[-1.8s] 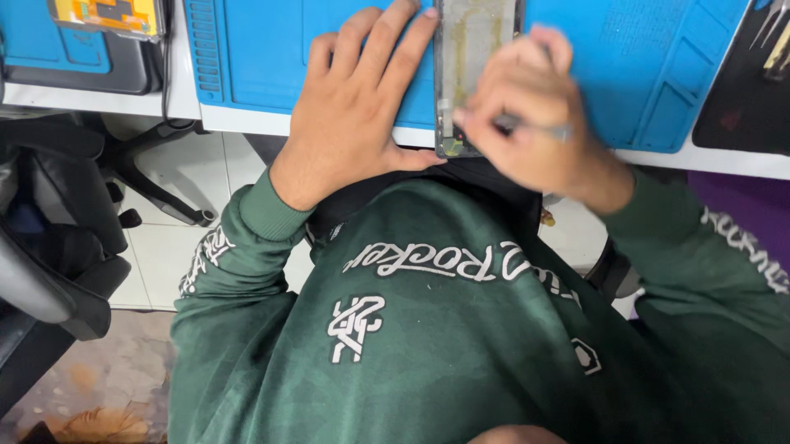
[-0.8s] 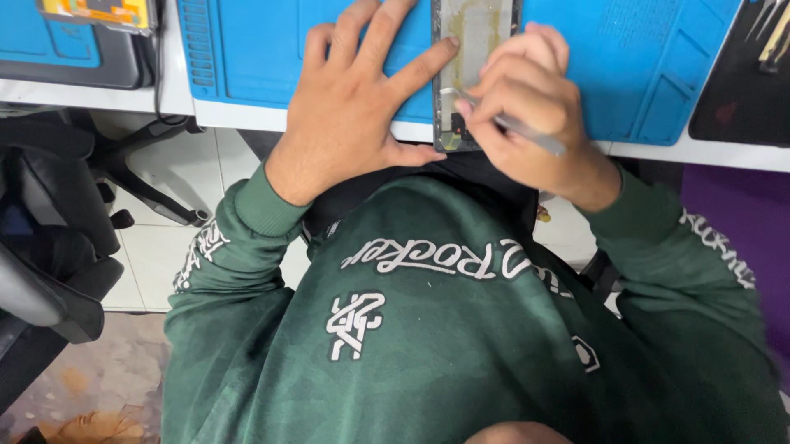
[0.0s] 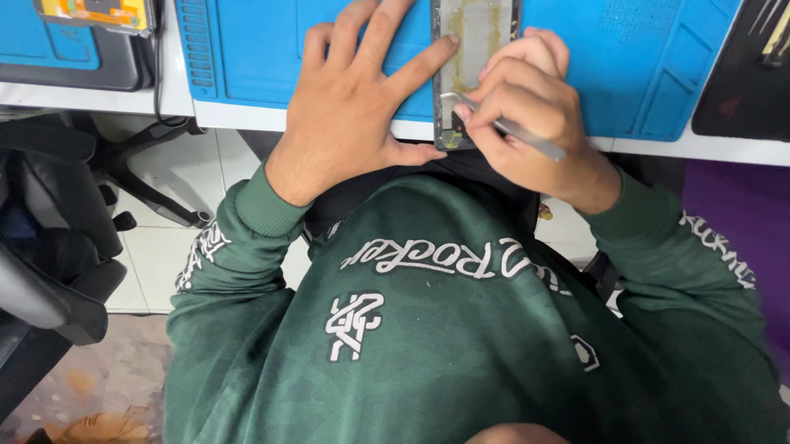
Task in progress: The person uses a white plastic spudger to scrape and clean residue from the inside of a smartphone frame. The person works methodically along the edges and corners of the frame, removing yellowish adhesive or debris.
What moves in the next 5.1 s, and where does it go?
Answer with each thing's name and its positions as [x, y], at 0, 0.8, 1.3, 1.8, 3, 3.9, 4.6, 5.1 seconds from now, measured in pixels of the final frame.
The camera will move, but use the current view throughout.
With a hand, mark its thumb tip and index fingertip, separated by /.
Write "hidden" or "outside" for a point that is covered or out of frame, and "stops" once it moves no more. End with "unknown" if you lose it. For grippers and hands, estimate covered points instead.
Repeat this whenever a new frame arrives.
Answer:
right hand: [466, 117]/[489, 129] [463, 114]/[484, 128] [458, 121]/[482, 135] [457, 126]/[482, 137] [457, 131]/[479, 141] [453, 134]/[476, 144] [454, 136]/[470, 145] [453, 135]/[477, 143]

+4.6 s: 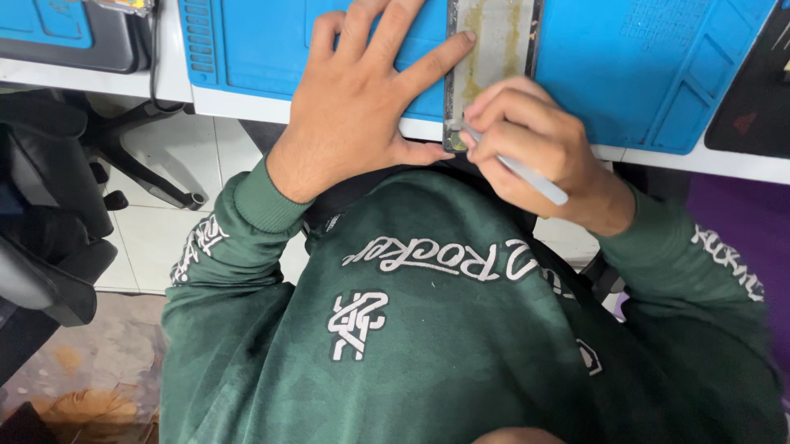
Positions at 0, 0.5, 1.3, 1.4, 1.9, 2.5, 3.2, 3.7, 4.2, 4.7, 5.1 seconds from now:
right hand: [467, 136]/[484, 148] [466, 135]/[491, 146] [465, 137]/[487, 152] [465, 137]/[487, 150] [470, 127]/[493, 141] [466, 145]/[493, 152] [464, 148]/[489, 157] [465, 149]/[485, 159] [464, 149]/[483, 156] [464, 151]/[479, 159] [475, 142]/[505, 124]

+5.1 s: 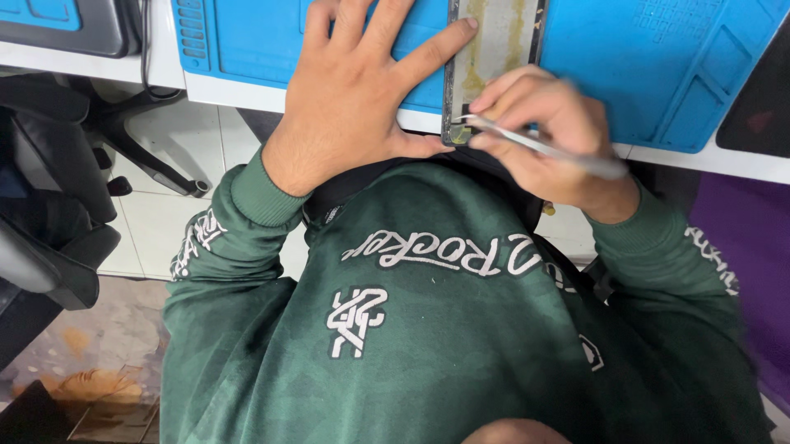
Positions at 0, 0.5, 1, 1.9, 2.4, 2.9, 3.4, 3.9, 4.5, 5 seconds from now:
left hand: [438, 143]/[458, 30] [450, 154]/[442, 145] [362, 87]/[358, 48] [420, 144]/[453, 64] [423, 143]/[454, 62] stops
right hand: [477, 138]/[509, 120] [476, 187]/[486, 153] [519, 99]/[548, 75] [469, 112]/[490, 119] [479, 115]/[485, 124] [483, 114]/[486, 126] [474, 112]/[482, 125] stops

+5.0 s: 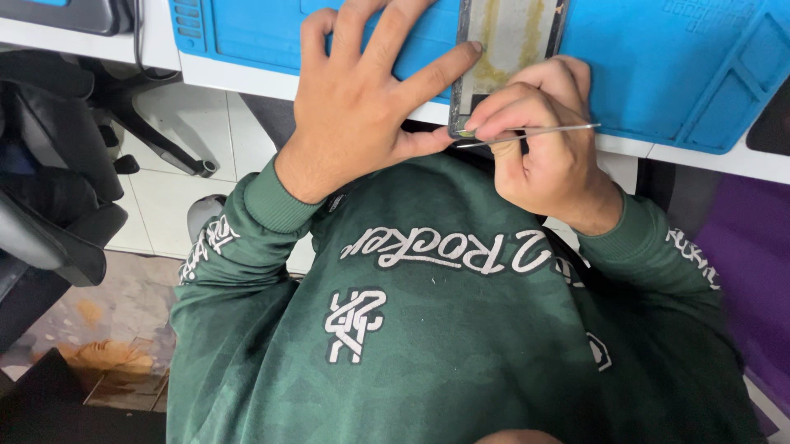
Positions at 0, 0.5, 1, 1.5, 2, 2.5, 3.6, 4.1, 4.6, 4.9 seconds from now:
right hand: [481, 107]/[491, 120] [478, 109]/[482, 125] [489, 91]/[483, 106] [487, 102]/[480, 113] [476, 108]/[477, 125] [479, 108]/[476, 127] [509, 137]/[480, 142] [501, 146]/[477, 144] [500, 105]/[509, 107] [474, 103]/[476, 105]

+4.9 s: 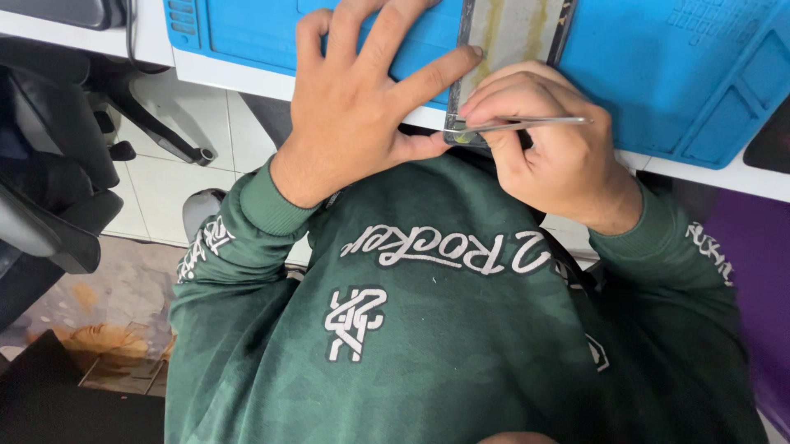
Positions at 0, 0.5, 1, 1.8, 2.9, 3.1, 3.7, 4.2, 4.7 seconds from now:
left hand: [428, 149]/[460, 56] [431, 147]/[463, 59] [437, 144]/[463, 58] [417, 133]/[433, 126] [407, 153]/[405, 76] [425, 154]/[435, 68] [427, 147]/[446, 68] stops
right hand: [480, 106]/[483, 109] [479, 115]/[477, 129] [491, 99]/[477, 111] [580, 95]/[607, 71] [472, 109]/[501, 106] [470, 111]/[492, 109] [471, 99]/[497, 96] [468, 91]/[489, 96] [503, 123]/[524, 132]

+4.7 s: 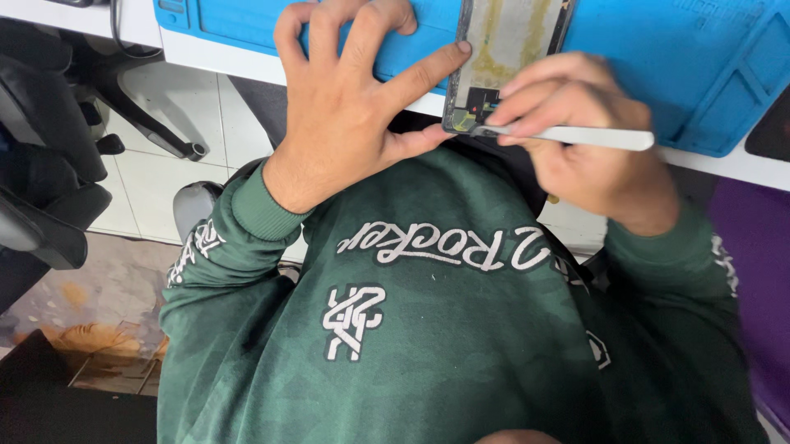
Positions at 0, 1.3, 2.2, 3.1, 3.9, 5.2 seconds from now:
left hand: [427, 135]/[450, 58] [437, 137]/[449, 60] [445, 131]/[452, 61] [442, 134]/[455, 59] [437, 129]/[446, 55] [430, 126]/[437, 53]
right hand: [506, 116]/[528, 125] [457, 127]/[480, 131] [506, 132]/[516, 142] [525, 137]/[523, 150] [517, 134]/[532, 144] [547, 114]/[582, 116]

